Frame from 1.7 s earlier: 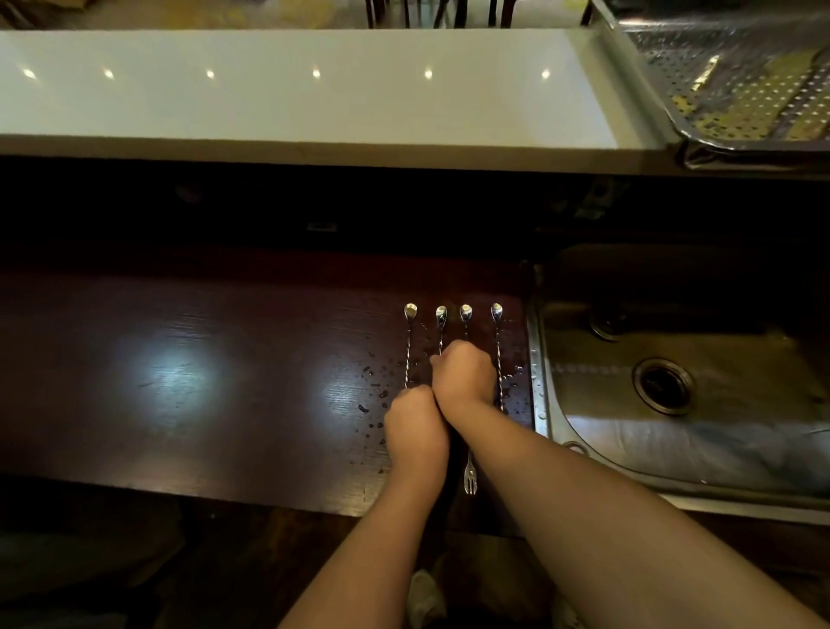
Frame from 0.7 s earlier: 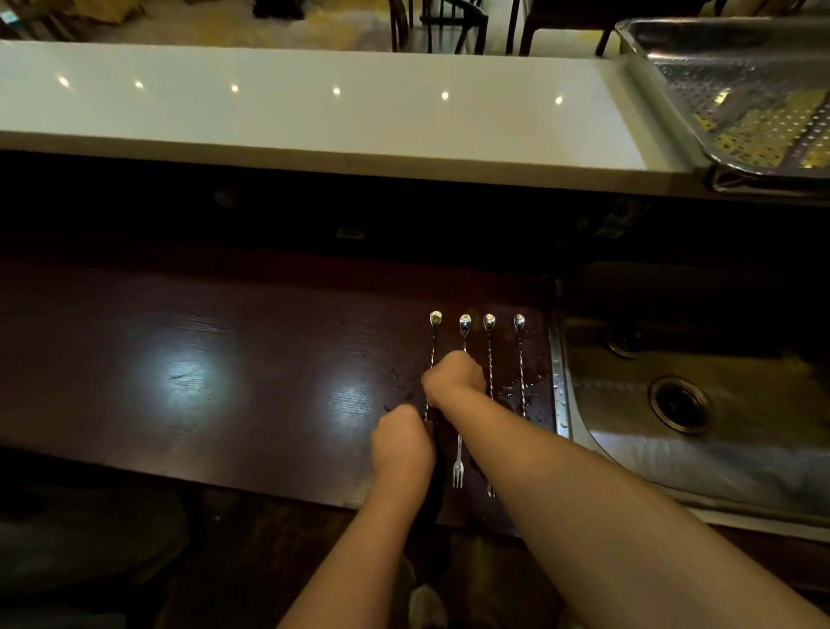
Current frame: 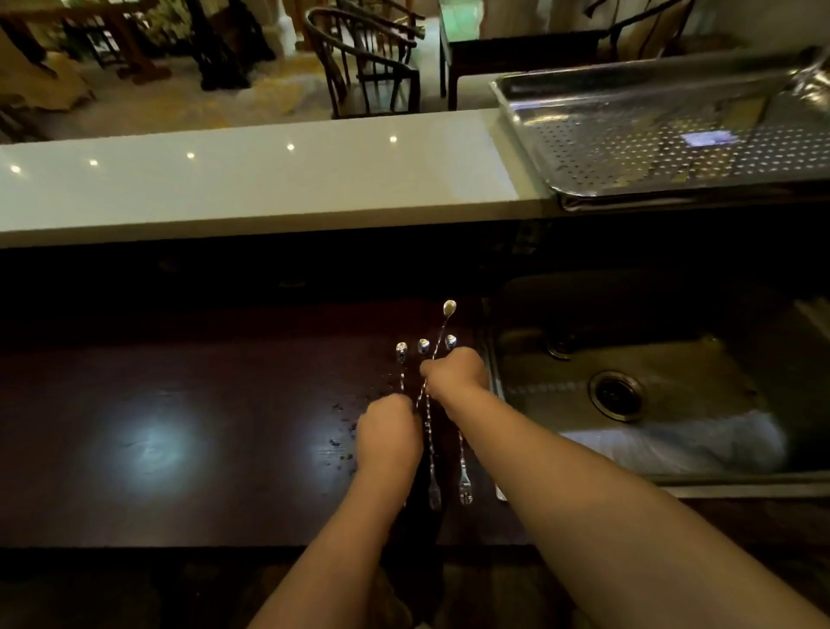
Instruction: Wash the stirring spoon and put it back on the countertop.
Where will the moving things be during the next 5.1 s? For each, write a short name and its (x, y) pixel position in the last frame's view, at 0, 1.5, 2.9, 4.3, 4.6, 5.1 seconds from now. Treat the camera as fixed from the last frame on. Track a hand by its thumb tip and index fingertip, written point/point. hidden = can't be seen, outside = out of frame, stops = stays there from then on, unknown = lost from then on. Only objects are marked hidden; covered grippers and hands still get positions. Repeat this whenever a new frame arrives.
twisted metal stirring spoon: (425, 383) (688, 367) (701, 381) (741, 388) (788, 387) outside
left hand: (406, 412)/(408, 423) (689, 364)/(694, 368) (693, 374)/(706, 379) (731, 391)/(738, 390) (798, 388)/(802, 392) outside
right hand: (426, 365)/(430, 373) (716, 364)/(720, 368) (749, 377)/(749, 383) (762, 380)/(768, 391) (815, 379)/(808, 384) outside

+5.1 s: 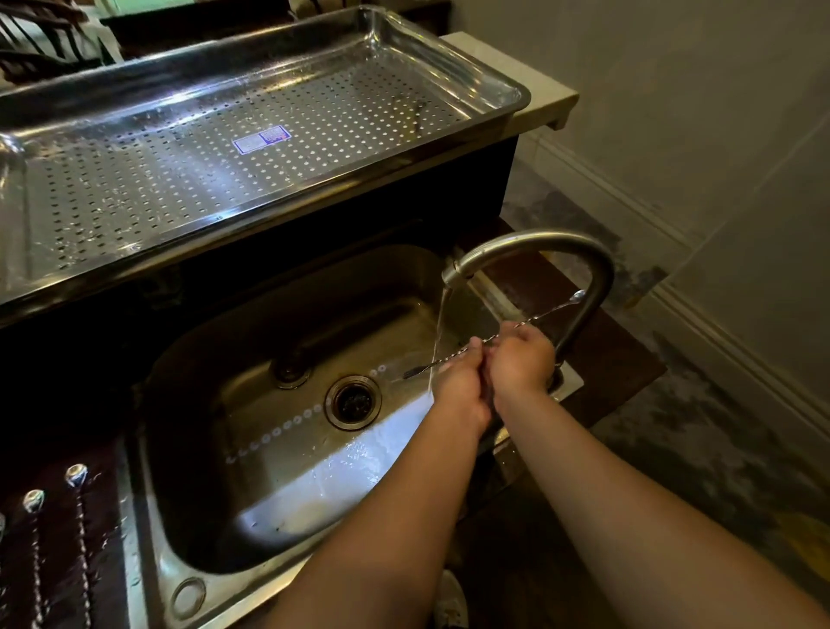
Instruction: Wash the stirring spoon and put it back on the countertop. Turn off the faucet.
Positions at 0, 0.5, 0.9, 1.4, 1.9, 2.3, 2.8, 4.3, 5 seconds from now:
twisted metal stirring spoon: (493, 338) (492, 338) (432, 363) (278, 417) (52, 535) outside outside outside outside
left hand: (487, 343)/(496, 343) (503, 335)/(510, 336) (424, 371)/(427, 391) (270, 424)/(273, 433) (58, 551)/(83, 547) outside outside (321, 449)/(289, 425) (383, 439)/(355, 422)
right hand: (504, 326)/(489, 332) (528, 315)/(520, 313) (435, 359)/(430, 355) (290, 392)/(284, 417) (66, 500)/(63, 516) outside outside (358, 404)/(372, 375) (492, 364)/(507, 333)

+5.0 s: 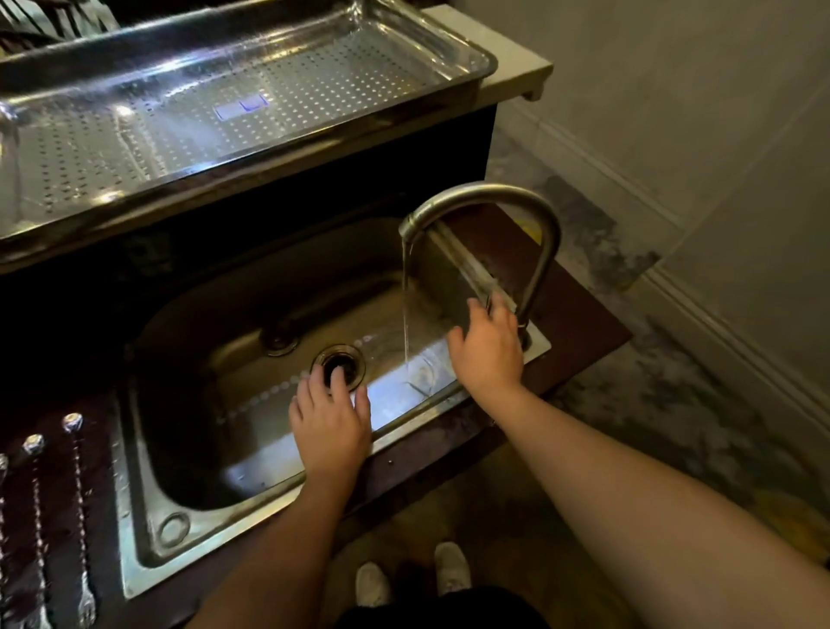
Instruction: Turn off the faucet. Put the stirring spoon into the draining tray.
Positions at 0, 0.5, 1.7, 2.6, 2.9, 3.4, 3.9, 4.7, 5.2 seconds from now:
twisted metal stirring spoon: outside outside outside outside outside (24, 555) (27, 553) (0, 536) outside
twisted metal stirring spoon: (4, 558) (4, 558) (4, 558) (4, 558) (11, 563) (32, 552) (33, 550) (8, 533) outside
twisted metal stirring spoon: (40, 545) (40, 545) (40, 545) (40, 545) (37, 547) (25, 554) (22, 554) outside outside
twisted metal stirring spoon: (80, 519) (80, 519) (80, 519) (77, 522) (50, 539) (27, 553) (24, 553) outside outside
left hand: (356, 394)/(331, 379) (357, 396)/(335, 380) (7, 536)/outside outside outside/(1, 562) (5, 567)/(25, 546) (7, 558)/(15, 572) outside/(7, 526) outside
right hand: (459, 324)/(475, 296) (452, 322)/(472, 296) (155, 442)/(168, 402) (75, 526)/(82, 520) (40, 547)/(49, 540) (20, 555)/(8, 564) (23, 545)/(22, 558) outside outside

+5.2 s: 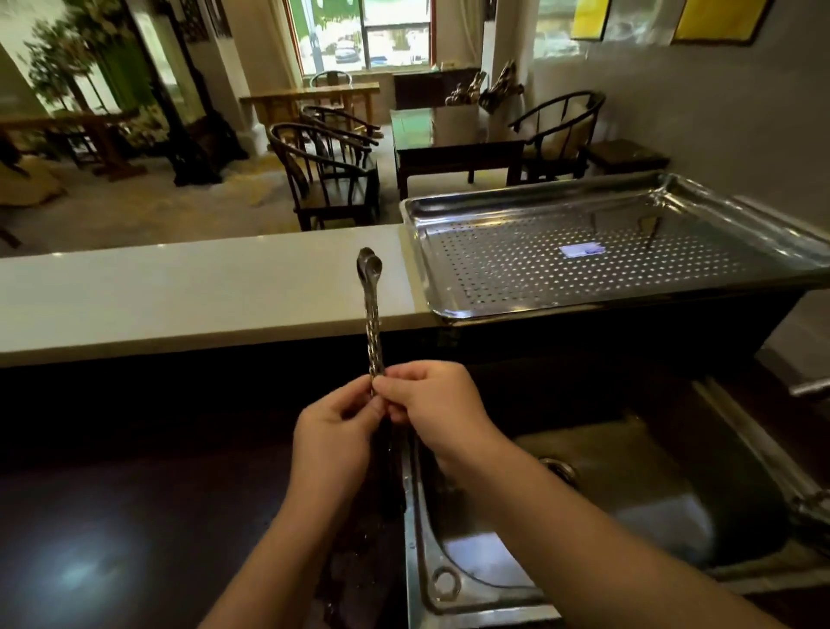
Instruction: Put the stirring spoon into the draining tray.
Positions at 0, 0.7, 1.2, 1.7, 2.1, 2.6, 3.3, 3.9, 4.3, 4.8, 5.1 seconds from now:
twisted metal stirring spoon: (377, 383) (585, 247) (527, 249) (502, 258) (496, 264) (506, 259) (495, 254) (504, 257) stops
twisted metal stirring spoon: (377, 383) (561, 255) (513, 257) (494, 266) (490, 272) (500, 266) (490, 261) (496, 264) (502, 263) (506, 259) (515, 257)
twisted metal stirring spoon: (379, 383) (552, 258) (507, 261) (490, 270) (487, 277) (498, 270) (509, 265) (539, 270) stops
twisted metal stirring spoon: (380, 383) (577, 250) (561, 247) (511, 259) (494, 268) hidden hidden hidden (499, 269) stops
left hand: (384, 400)/(393, 372) (563, 260)/(586, 254) (517, 258)/(521, 256) (497, 265)/(497, 267) (494, 270)/(491, 270) (503, 271)/(505, 264) (500, 265)/(491, 261) (506, 268)/(497, 266) (510, 268)/(507, 262) stops
right hand: (374, 384)/(373, 380) (554, 250)/(553, 255) (542, 244)/(550, 251) (502, 243)/(509, 258) (495, 265)/(499, 275) (503, 258)/(509, 266) (516, 273)/(519, 279) (556, 266)/(562, 273) (560, 259)/(562, 269) (511, 276)/(525, 279) (516, 271)/(521, 276)

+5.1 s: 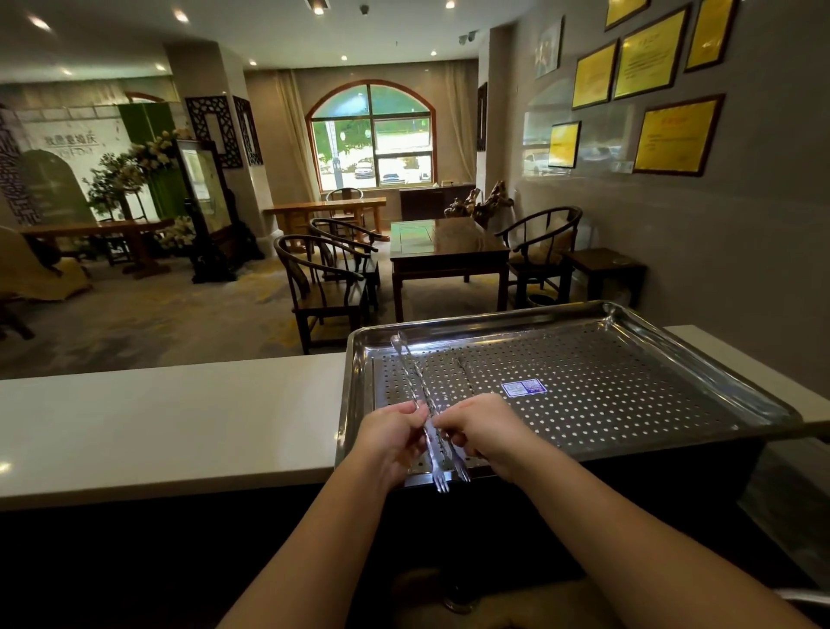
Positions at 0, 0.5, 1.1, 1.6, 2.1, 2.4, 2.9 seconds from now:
twisted metal stirring spoon: (421, 412) (409, 412) (412, 412) (433, 412) (560, 388) (580, 399) (580, 400)
twisted metal stirring spoon: (433, 411) (537, 404) stops
left hand: (430, 414)/(429, 408) (418, 414)/(420, 410) (423, 416)/(419, 411) (445, 411)/(437, 405) (443, 412)/(443, 412) (444, 409)/(447, 409) (461, 405)/(463, 405)
right hand: (432, 428)/(438, 433) (545, 405)/(547, 416) (543, 403)/(542, 417) (438, 434)/(446, 442) (554, 393)/(554, 408) (596, 400)/(605, 412) (606, 410)/(606, 419)

